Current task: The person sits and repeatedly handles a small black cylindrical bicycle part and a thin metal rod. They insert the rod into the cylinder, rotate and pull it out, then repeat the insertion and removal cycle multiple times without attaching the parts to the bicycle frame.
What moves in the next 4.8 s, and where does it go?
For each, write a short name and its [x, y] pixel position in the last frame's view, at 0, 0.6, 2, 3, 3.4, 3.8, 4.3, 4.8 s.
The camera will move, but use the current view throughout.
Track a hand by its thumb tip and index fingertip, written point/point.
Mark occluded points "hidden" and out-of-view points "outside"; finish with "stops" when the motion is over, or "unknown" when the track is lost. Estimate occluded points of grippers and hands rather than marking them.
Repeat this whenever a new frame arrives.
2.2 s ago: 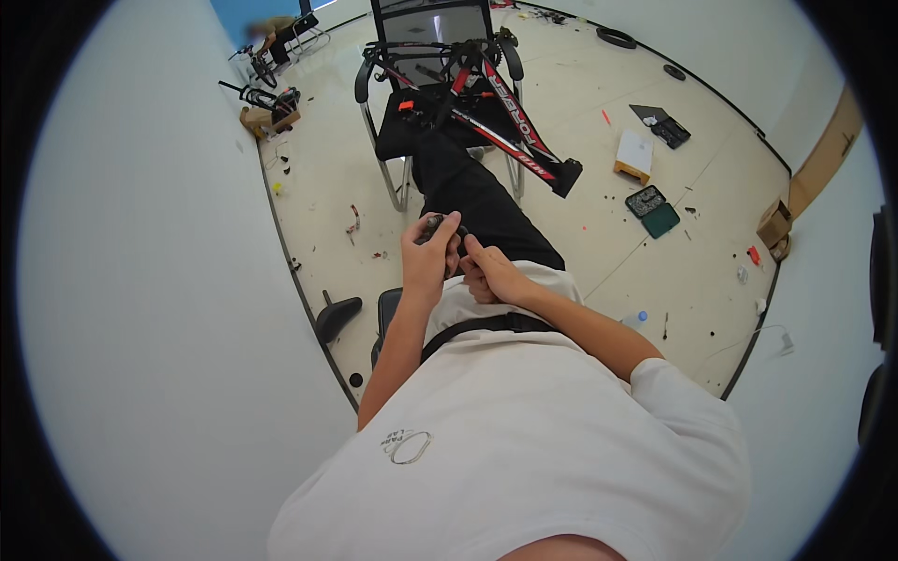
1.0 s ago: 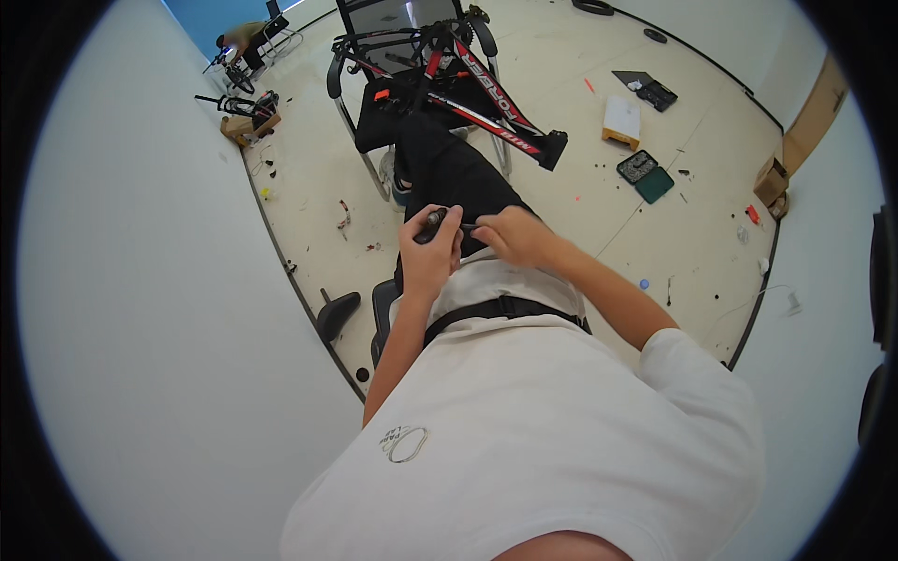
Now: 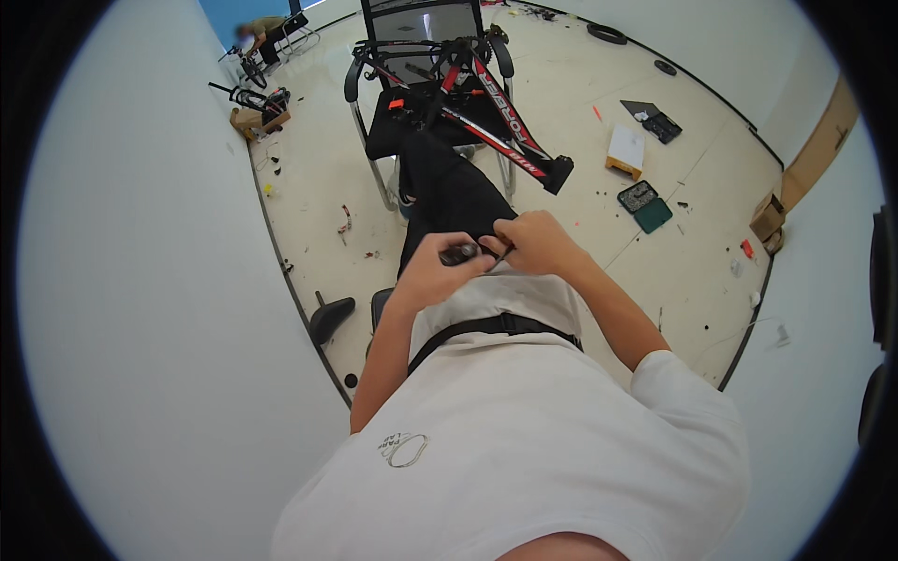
small black bicycle part: [459, 254] [440, 238] [430, 235] [442, 241] [432, 237] [428, 234] [429, 232] [451, 242]
L-shaped metal hex key: [505, 252] [482, 271] [459, 279] [481, 225] [491, 201] [479, 212] [466, 259] [514, 207]
left hand: [485, 255]/[477, 262] [463, 228]/[459, 228] [465, 227]/[460, 230] [475, 235]/[469, 237] [467, 231]/[463, 235] [462, 225]/[458, 228] [462, 225]/[459, 227] [484, 239]/[480, 242]
right hand: [488, 242]/[509, 238] [466, 246]/[488, 201] [468, 261]/[465, 186] [485, 204]/[508, 141] [471, 210]/[506, 141] [470, 225]/[482, 159] [469, 247]/[473, 161] [477, 217]/[508, 132]

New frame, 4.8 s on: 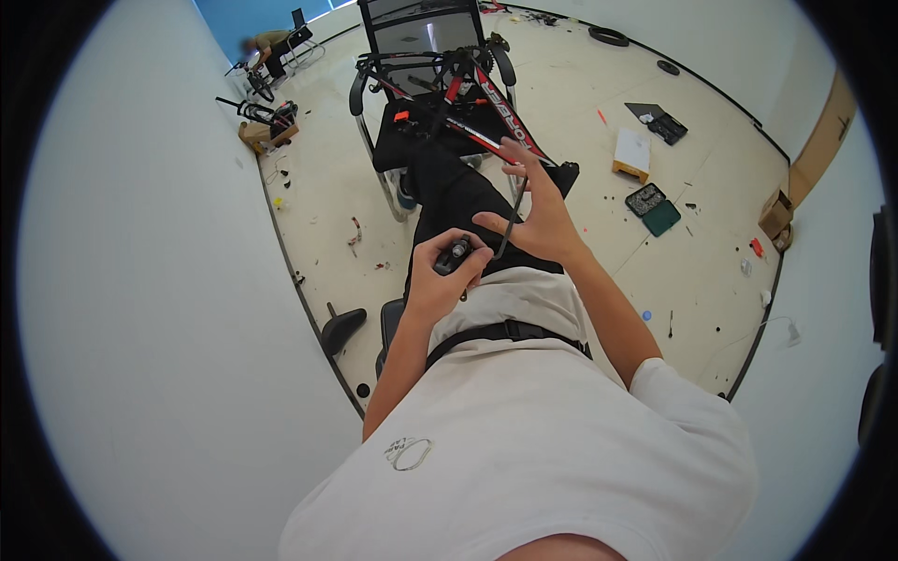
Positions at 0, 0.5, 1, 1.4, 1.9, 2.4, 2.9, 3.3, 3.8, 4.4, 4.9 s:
small black bicycle part: [453, 255] [424, 248] [441, 249] [432, 248] [433, 249] [434, 250] [441, 251] [449, 254] [448, 258] [446, 254] [443, 253]
L-shaped metal hex key: [514, 217] [469, 263] [474, 293] [488, 218] [484, 245] [478, 290] [481, 299] [496, 249] [516, 231] [485, 259] [470, 266]
left hand: [486, 251]/[482, 254] [459, 234]/[455, 238] [473, 240]/[469, 243] [469, 243]/[465, 242] [467, 243]/[464, 241] [463, 241]/[460, 239] [471, 241]/[467, 240] [477, 247]/[474, 246] [477, 250]/[473, 250] [480, 243]/[476, 242] [473, 241]/[470, 242]
right hand: [478, 230]/[504, 143] [463, 268]/[470, 174] [476, 269]/[472, 179] [477, 221]/[488, 155] [474, 251]/[472, 182] [467, 274]/[467, 174] [470, 265]/[474, 169] [471, 240]/[516, 136] [479, 222]/[511, 136] [482, 296]/[460, 223] [484, 244]/[469, 207]

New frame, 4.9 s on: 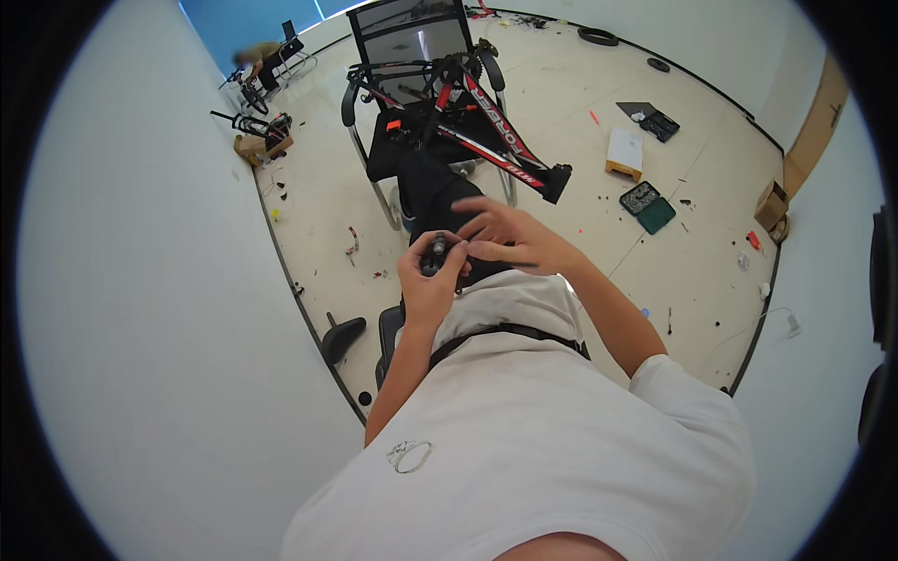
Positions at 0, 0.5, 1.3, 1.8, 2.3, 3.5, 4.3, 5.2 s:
small black bicycle part: [435, 255] [420, 244] [432, 252] [429, 254] [436, 258] [446, 254] [431, 251] [430, 258]
L-shaped metal hex key: [462, 268] [446, 275] [492, 200] [492, 198] [489, 195] [491, 205] [501, 201] [461, 233]
left hand: [464, 243]/[461, 244] [442, 233]/[444, 232] [455, 244]/[460, 230] [420, 240]/[442, 227] [430, 244]/[452, 232] [461, 251]/[459, 247] [454, 245]/[455, 241] [435, 237]/[445, 232]
right hand: [474, 245]/[460, 210] [463, 255]/[455, 243] [466, 237]/[459, 239] [464, 238]/[459, 239] [463, 240]/[462, 242] [469, 243]/[472, 249] [490, 218]/[482, 204] [470, 242]/[472, 245]

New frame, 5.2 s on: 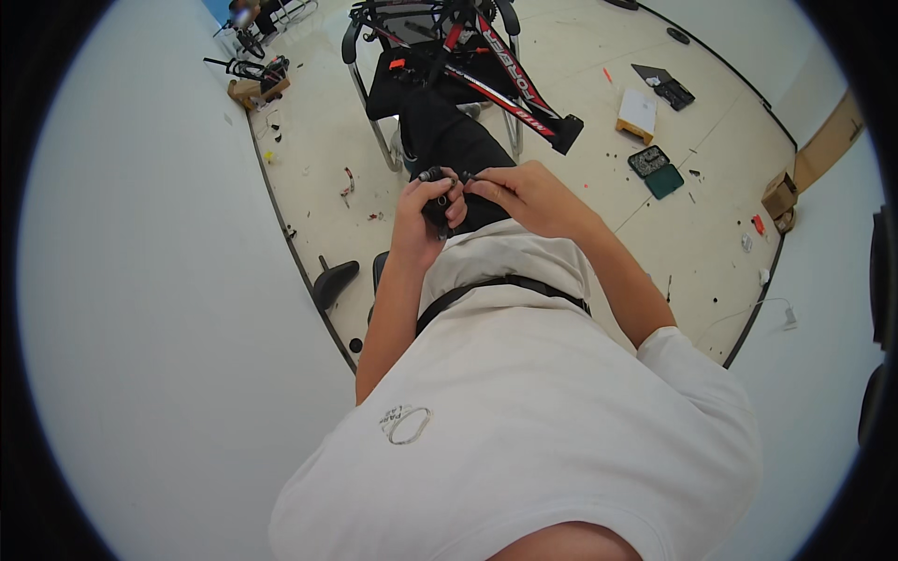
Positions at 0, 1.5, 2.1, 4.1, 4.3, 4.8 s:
small black bicycle part: [435, 203] [411, 199] [429, 201] [422, 199] [425, 196] [431, 197]
L-shaped metal hex key: [471, 178] [474, 174] [496, 174] [483, 171] [492, 167] [502, 182]
left hand: [443, 181]/[453, 176] [422, 173]/[425, 171] [441, 176]/[445, 176] [434, 173]/[435, 173] [446, 174]/[445, 177] [453, 178]/[454, 179]
right hand: [481, 188]/[482, 191] [524, 191]/[511, 176] [535, 148]/[526, 166] [532, 162]/[521, 167] [533, 166]/[515, 157] [541, 157]/[525, 175]

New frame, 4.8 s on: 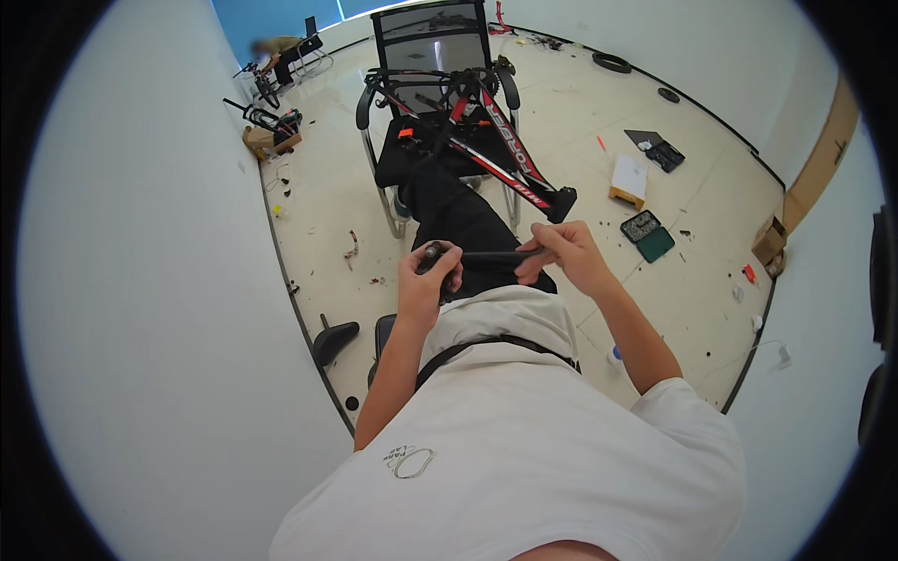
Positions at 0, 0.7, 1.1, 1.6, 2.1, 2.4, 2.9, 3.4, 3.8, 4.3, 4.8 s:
right hand: [535, 233]/[520, 249] [526, 241]/[506, 239] [532, 244]/[518, 249] [534, 247]/[528, 241] [532, 245]/[526, 234] [526, 261]/[515, 240] [534, 238]/[520, 234] [528, 246]/[520, 241] [524, 254]/[522, 244] [543, 240]/[540, 252] [528, 241]/[534, 261]

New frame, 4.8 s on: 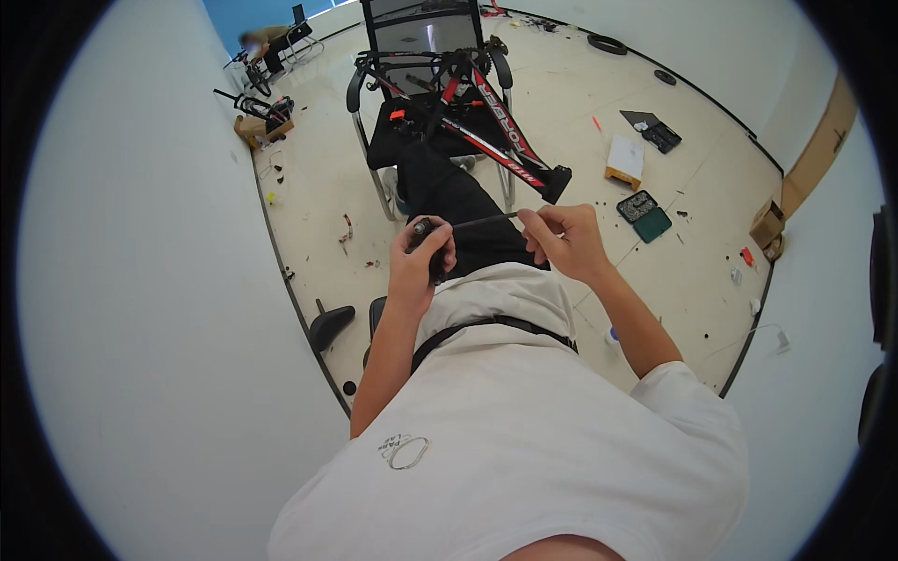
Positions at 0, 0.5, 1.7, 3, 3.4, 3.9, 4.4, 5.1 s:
small black bicycle part: [428, 248] [421, 249] [424, 251] [428, 241] [451, 259] [458, 263] stops
L-shaped metal hex key: [487, 220] [479, 226] [483, 230] [497, 222] [516, 245] [531, 245] [531, 239] [527, 238]
left hand: [446, 228]/[446, 229] [433, 226]/[434, 226] [435, 227]/[437, 225] [454, 232]/[451, 224] [458, 236]/[471, 235] [465, 237]/[476, 243] stops
right hand: [521, 216]/[528, 237] [513, 234]/[516, 227] [522, 245]/[503, 224] [520, 243]/[504, 217] [490, 247]/[481, 235] [487, 249]/[498, 243] [494, 246]/[499, 239] [490, 249]/[491, 237]

